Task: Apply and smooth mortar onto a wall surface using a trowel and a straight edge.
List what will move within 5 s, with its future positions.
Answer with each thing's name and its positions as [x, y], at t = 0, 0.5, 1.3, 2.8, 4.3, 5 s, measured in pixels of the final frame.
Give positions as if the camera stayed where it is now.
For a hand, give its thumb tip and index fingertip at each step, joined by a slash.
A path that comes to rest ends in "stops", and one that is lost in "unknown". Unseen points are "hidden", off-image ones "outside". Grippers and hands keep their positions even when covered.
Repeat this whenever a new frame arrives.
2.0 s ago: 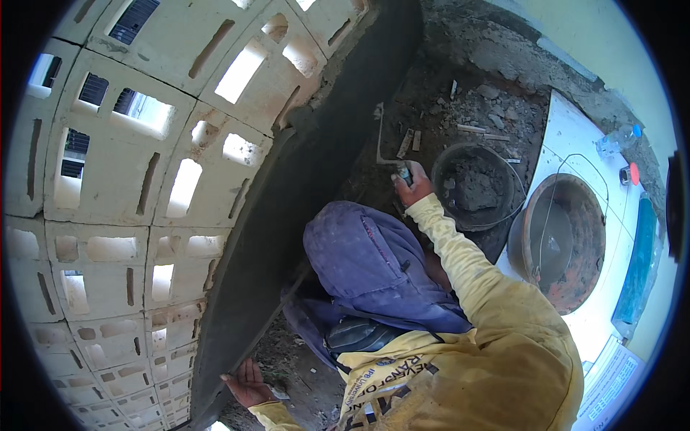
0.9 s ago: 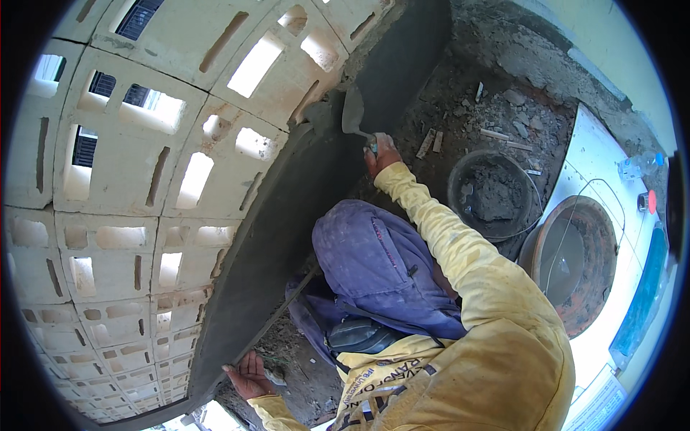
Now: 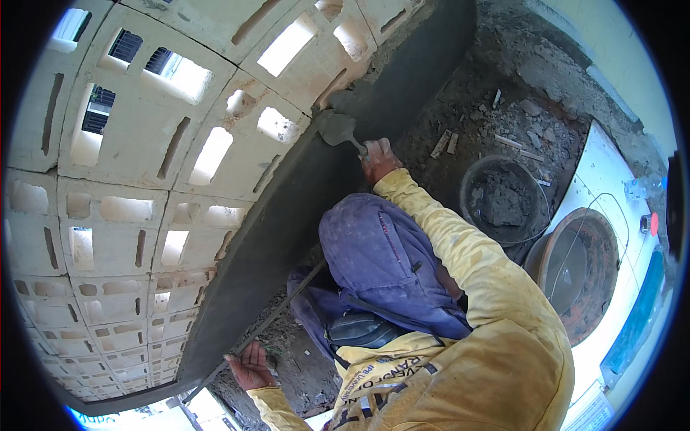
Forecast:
metal trowel with teal handle: [342, 134] [385, 133] [473, 194] [347, 142] [371, 137] [366, 123]
long thin straight edge: [262, 326] [262, 324] [268, 299] [260, 328] stops
left hand: [226, 357]/[235, 345] [224, 355]/[235, 343] [213, 348]/[226, 335] [222, 359]/[232, 347] [222, 362]/[232, 349] [218, 358]/[230, 346]
right hand: [364, 157]/[366, 145] [396, 162]/[404, 151] [477, 212]/[484, 208] [367, 168]/[369, 153] [379, 166]/[383, 158] [381, 150]/[384, 138]

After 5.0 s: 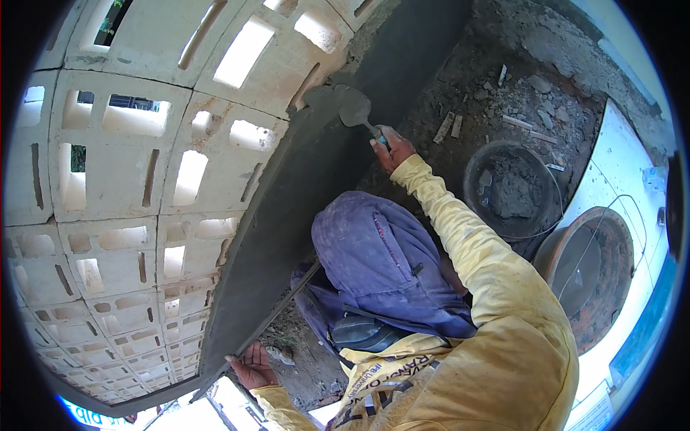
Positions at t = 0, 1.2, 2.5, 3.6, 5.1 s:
metal trowel with teal handle: [357, 113] [341, 125] hidden hidden [494, 176]
long thin straight edge: [264, 324] [278, 321] [264, 331] [250, 334] [275, 309]
left hand: [227, 358]/[238, 345] [245, 355]/[252, 342] [254, 336]/[265, 323] [240, 339]/[249, 322] [234, 349]/[252, 333]

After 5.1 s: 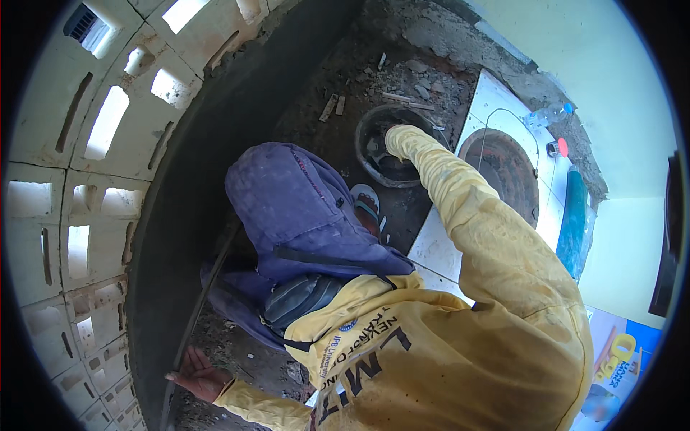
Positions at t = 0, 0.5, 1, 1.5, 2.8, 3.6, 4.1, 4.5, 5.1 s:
metal trowel with teal handle: [378, 142] [380, 149] [383, 128] [307, 95] [378, 146] [389, 133] [312, 99] [260, 70] [271, 98]
long thin straight edge: [194, 318] [193, 317] [191, 301] [188, 312] [183, 294] [186, 295] [185, 314] [190, 312] [186, 308]
left hand: [169, 378]/[180, 356] [167, 375]/[173, 357] [158, 367]/[166, 346] [160, 376]/[159, 360] [140, 371]/[151, 349] [144, 373]/[154, 355] [153, 380]/[155, 364] [156, 383]/[156, 370] [149, 378]/[155, 362]
right hand: [396, 156]/[394, 148] [385, 142]/[387, 144] [390, 146]/[391, 149] [323, 125]/[331, 116] [387, 158]/[389, 158] [388, 154]/[380, 155] [323, 124]/[323, 123] [275, 95]/[283, 83] [287, 121]/[292, 109]

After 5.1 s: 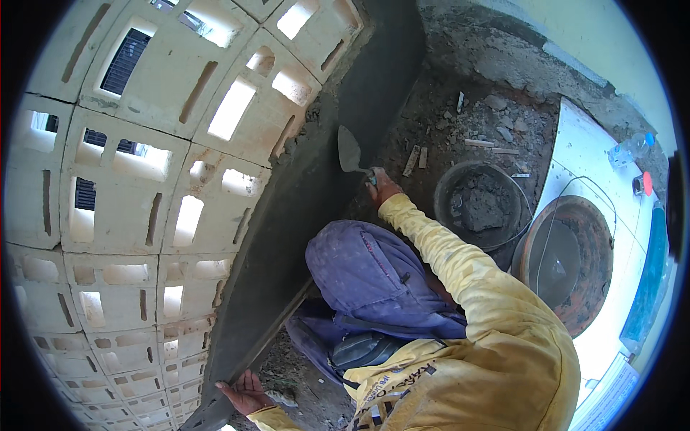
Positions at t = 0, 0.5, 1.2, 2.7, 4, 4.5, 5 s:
metal trowel with teal handle: [350, 157] [326, 174] [338, 124] [354, 146] [461, 219] [463, 202] [462, 215]
left hand: [217, 385]/[227, 373] [219, 388]/[223, 377] [232, 387]/[237, 375] [226, 387]/[229, 376] [217, 379]/[232, 370] stops
right hand: [368, 181]/[372, 166] [349, 193]/[350, 179] [358, 134]/[361, 117] [373, 174]/[375, 158] [477, 224]/[482, 221] [478, 210]/[477, 213] [480, 228]/[478, 214]

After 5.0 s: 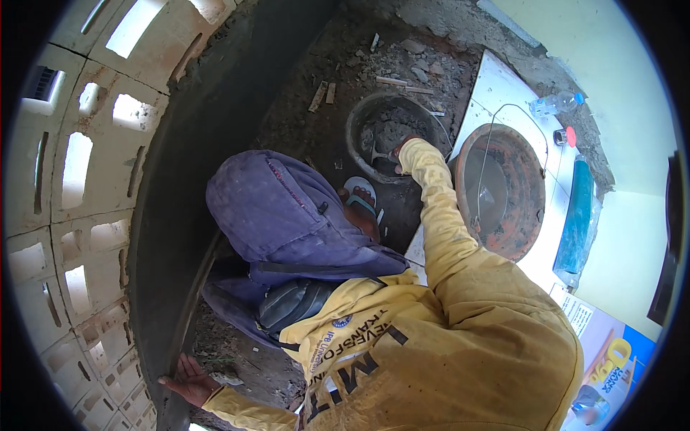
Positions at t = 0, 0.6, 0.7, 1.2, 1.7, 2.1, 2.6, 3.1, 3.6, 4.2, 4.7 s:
metal trowel with teal handle: [375, 153] [373, 137] [378, 126] [292, 104] [237, 88] [265, 69] [224, 53] [274, 8] [229, 94] [250, 54] [285, 38]
long thin straight edge: [189, 310] [190, 299] [190, 296] [193, 313] [193, 326] [193, 324] [195, 327] [196, 330] [192, 327] [186, 329] [188, 319]
left hand: [160, 378]/[163, 366] [162, 367]/[162, 357] [162, 363]/[164, 352] [170, 372]/[172, 358] [175, 378]/[176, 362] [173, 372]/[177, 358] [177, 372]/[182, 358] [179, 374]/[182, 360] [172, 377]/[174, 363] [163, 380]/[168, 365] [160, 380]/[168, 365]
right hand: [395, 164]/[392, 152] [391, 147]/[394, 150] [394, 145]/[394, 148] [315, 130]/[320, 118] [264, 110]/[263, 93] [304, 81]/[299, 62] [261, 30]/[245, 18] outside [257, 113]/[259, 96] [276, 77]/[276, 63] [298, 66]/[301, 55]

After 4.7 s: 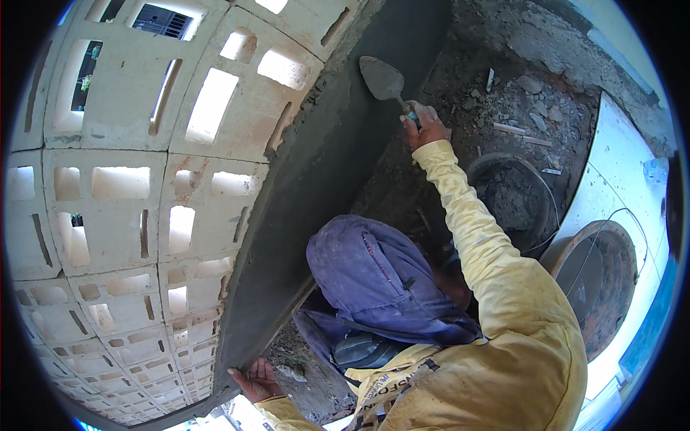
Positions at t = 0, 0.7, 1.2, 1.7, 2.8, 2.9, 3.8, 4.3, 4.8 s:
metal trowel with teal handle: [387, 86] [351, 101] [344, 151] [325, 167] [337, 125] [352, 108] [481, 199] [484, 197] [486, 190]
long thin straight edge: [272, 332] [271, 330] [270, 332] [272, 336] [269, 342] [270, 338] [270, 318] [281, 324] [277, 325]
left hand: [228, 370]/[240, 360] [225, 369]/[237, 357] [229, 369]/[238, 358] [234, 370]/[243, 360] [239, 368]/[248, 358] [238, 366]/[246, 356] [232, 355]/[237, 343] [244, 361]/[252, 349] [245, 358]/[250, 345]
right hand: [404, 119]/[407, 105] [375, 128]/[380, 115] [370, 174]/[371, 158] [356, 180]/[357, 166] [360, 148]/[362, 132] [372, 132]/[376, 116] [503, 212]/[519, 193] [498, 211]/[502, 202] [500, 191]/[500, 196]

